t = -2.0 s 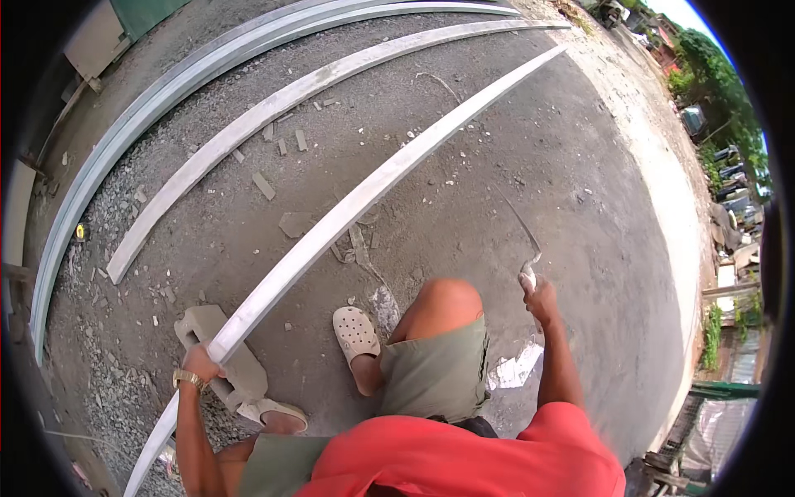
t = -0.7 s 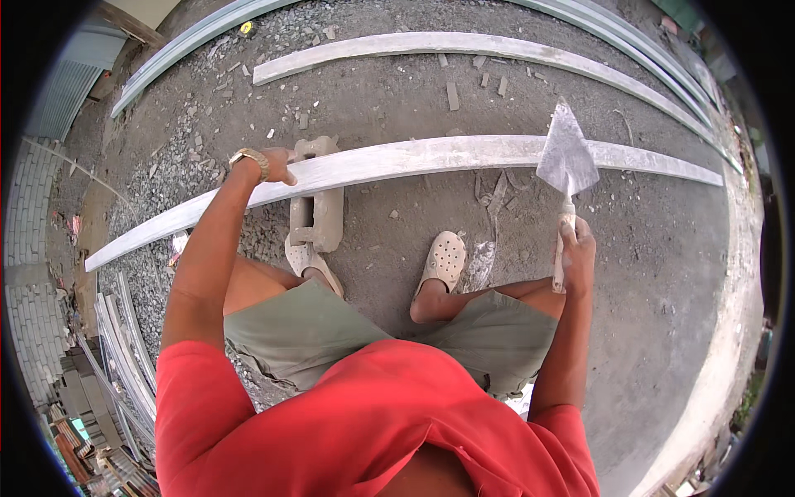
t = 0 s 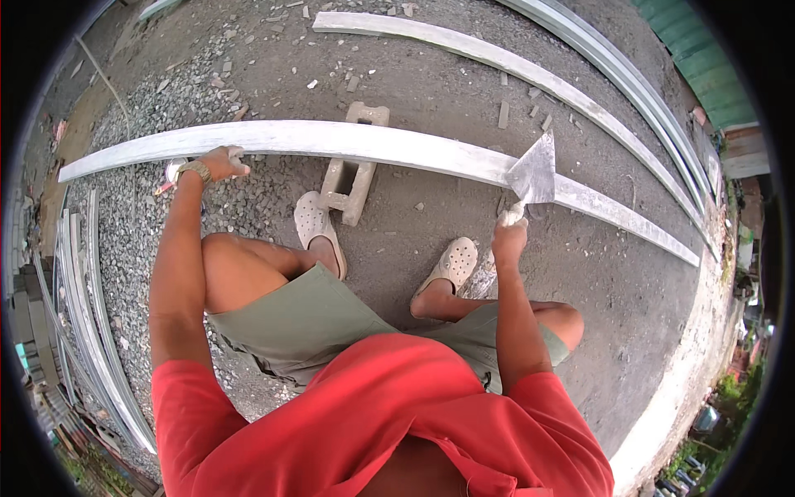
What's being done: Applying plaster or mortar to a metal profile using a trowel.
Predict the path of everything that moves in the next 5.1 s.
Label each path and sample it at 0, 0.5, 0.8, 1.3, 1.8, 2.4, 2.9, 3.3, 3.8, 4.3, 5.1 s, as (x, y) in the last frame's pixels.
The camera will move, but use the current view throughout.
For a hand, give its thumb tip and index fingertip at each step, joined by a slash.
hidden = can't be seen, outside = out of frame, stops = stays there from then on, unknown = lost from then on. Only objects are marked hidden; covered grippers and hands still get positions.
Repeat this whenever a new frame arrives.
pointed steel trowel: (528, 186) (543, 192) (530, 178) (554, 206) (548, 196) (564, 199) (561, 192) (501, 169) (509, 170) (475, 157) (513, 166)
left hand: (246, 174)/(240, 152) (266, 175)/(266, 139) (273, 174)/(271, 143) (280, 161)/(273, 135) (271, 146)/(264, 122) (283, 125)/(272, 107) (287, 124)/(279, 103) (280, 118)/(275, 96) (274, 122)/(266, 101) (289, 113)/(283, 90) (275, 119)/(270, 92)
right hand: (505, 213)/(512, 221) (524, 215)/(528, 222) (511, 215)/(522, 219) (525, 224)/(530, 229) (514, 212)/(521, 219) (539, 215)/(543, 222) (535, 211)/(541, 217) (483, 213)/(497, 217) (489, 214)/(501, 218) (453, 206)/(468, 208) (501, 206)/(496, 213)

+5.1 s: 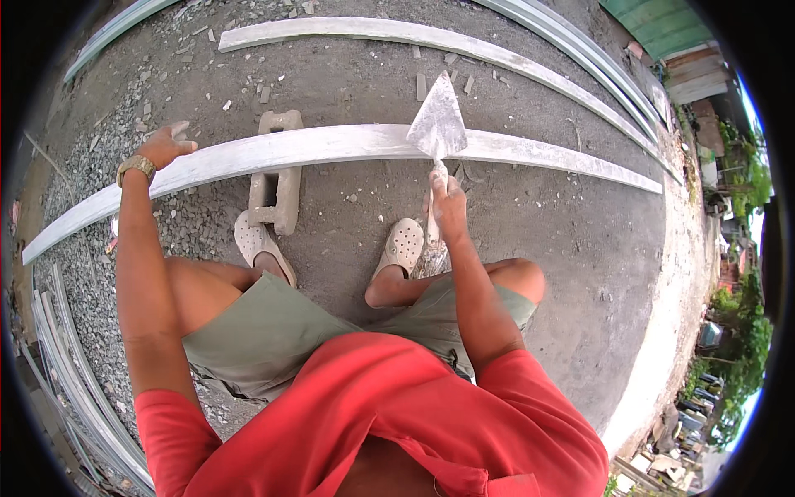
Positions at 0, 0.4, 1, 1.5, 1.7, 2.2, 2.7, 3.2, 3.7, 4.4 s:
pointed steel trowel: (439, 135) (512, 161) (475, 146) (502, 151) (421, 136) (475, 139) (515, 150) (484, 142) (355, 155) (448, 174)
left hand: (194, 148)/(187, 123) (212, 134)/(207, 107) (198, 145)/(191, 117) (192, 149)/(185, 116) (214, 134)/(208, 102) (202, 149)/(194, 118) (214, 136)/(211, 103) (199, 146)/(198, 109) (213, 142)/(210, 105) (248, 130)/(247, 96)
right hand: (434, 178)/(431, 186) (488, 173)/(493, 181) (449, 167)/(457, 174) (477, 164)/(481, 175) (398, 177)/(411, 182) (448, 161)/(454, 170) (491, 161)/(491, 172) (459, 163)/(469, 171) (361, 174)/(358, 195) (444, 210)/(457, 216)

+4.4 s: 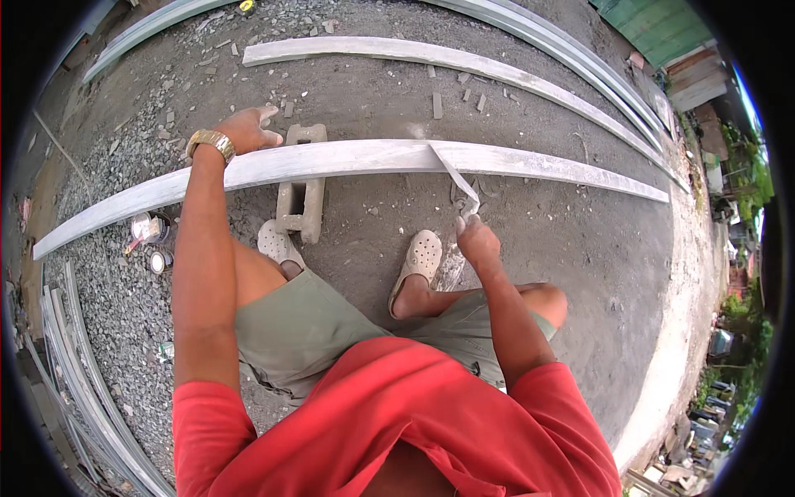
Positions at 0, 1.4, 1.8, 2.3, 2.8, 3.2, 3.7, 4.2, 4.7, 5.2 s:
pointed steel trowel: (462, 186) (456, 190) (467, 191) (518, 161) (435, 149) (406, 139) (438, 142) (433, 140) (399, 150) (435, 159)
left hand: (276, 140)/(274, 108) (260, 153)/(258, 120) (251, 158)/(247, 125) (246, 160)/(241, 127) (264, 141)/(260, 99) (270, 154)/(270, 113) (254, 165)/(251, 122) (247, 168)/(244, 124) (255, 169)/(253, 126) (274, 159)/(274, 117)
right hand: (460, 221)/(471, 227) (461, 227)/(472, 231) (474, 225)/(484, 229) (509, 184)/(508, 191) (436, 174)/(440, 182) (407, 167)/(415, 179) (426, 167)/(437, 178) (415, 166)/(427, 175) (394, 179)/(401, 188) (429, 188)/(437, 195)

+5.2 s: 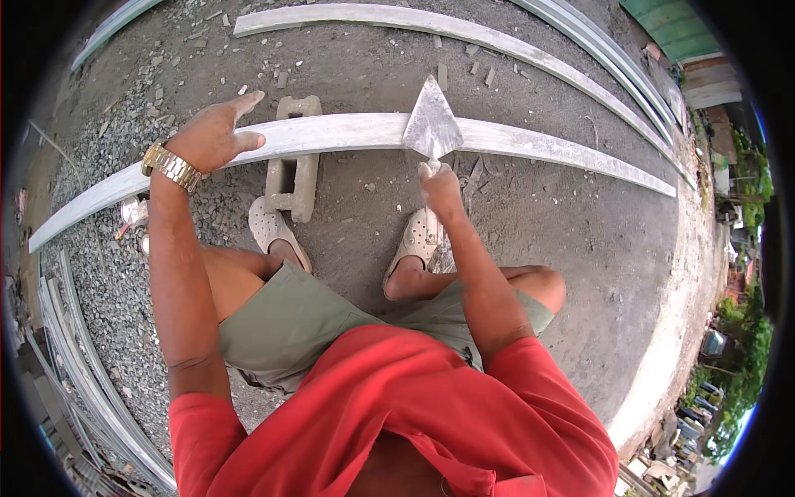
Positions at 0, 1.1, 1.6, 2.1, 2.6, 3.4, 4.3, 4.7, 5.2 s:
pointed steel trowel: (432, 134) (426, 137) (503, 166) (519, 192) (506, 183) (512, 168) (512, 188) (508, 186) (467, 185)
left hand: (251, 144)/(251, 97) (204, 158)/(198, 114) (199, 180)/(196, 134) (220, 172)/(224, 120) (206, 181)/(206, 130) (209, 178)/(207, 130) (271, 125)/(277, 83) (279, 121)/(285, 81) (268, 124)/(275, 82)
right hand: (425, 166)/(433, 172) (413, 165)/(420, 175) (492, 185)/(493, 194) (513, 215)/(518, 228) (516, 203)/(529, 216) (508, 219)/(521, 213) (485, 229)/(497, 228) (490, 228)/(501, 227) (475, 227)/(487, 226)

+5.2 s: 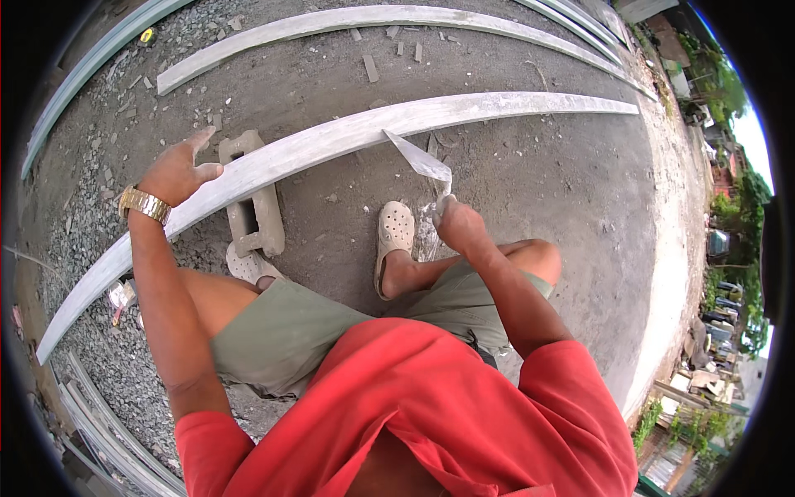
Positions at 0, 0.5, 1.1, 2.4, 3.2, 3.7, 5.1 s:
pointed steel trowel: (429, 166) (451, 151) (419, 162) (382, 118) (418, 98) (393, 103) (381, 126)
left hand: (215, 173)/(209, 130) (212, 181)/(207, 139) (201, 182)/(191, 142) (212, 181)/(200, 145) (198, 194)/(186, 156) (202, 182)/(191, 142) unknown
right hand: (448, 205)/(460, 201) (444, 201)/(456, 199) (437, 203)/(448, 200) (388, 143)/(390, 156) (411, 121)/(421, 130) (393, 134)/(404, 139) (382, 154)/(396, 160)

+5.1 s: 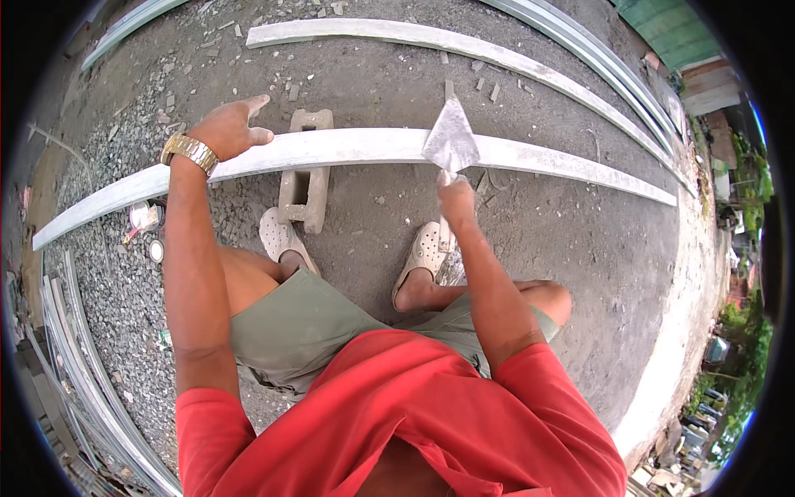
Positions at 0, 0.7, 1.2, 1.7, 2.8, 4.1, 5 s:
pointed steel trowel: (450, 149) (479, 188) (495, 218) (510, 218) (465, 177) (499, 183) (403, 187)
right hand: (443, 175)/(453, 185) (478, 208)/(467, 217) (489, 227)/(476, 233) (506, 227)/(493, 228) (459, 225)/(469, 224) (490, 231)/(500, 232) (419, 236)/(432, 231)

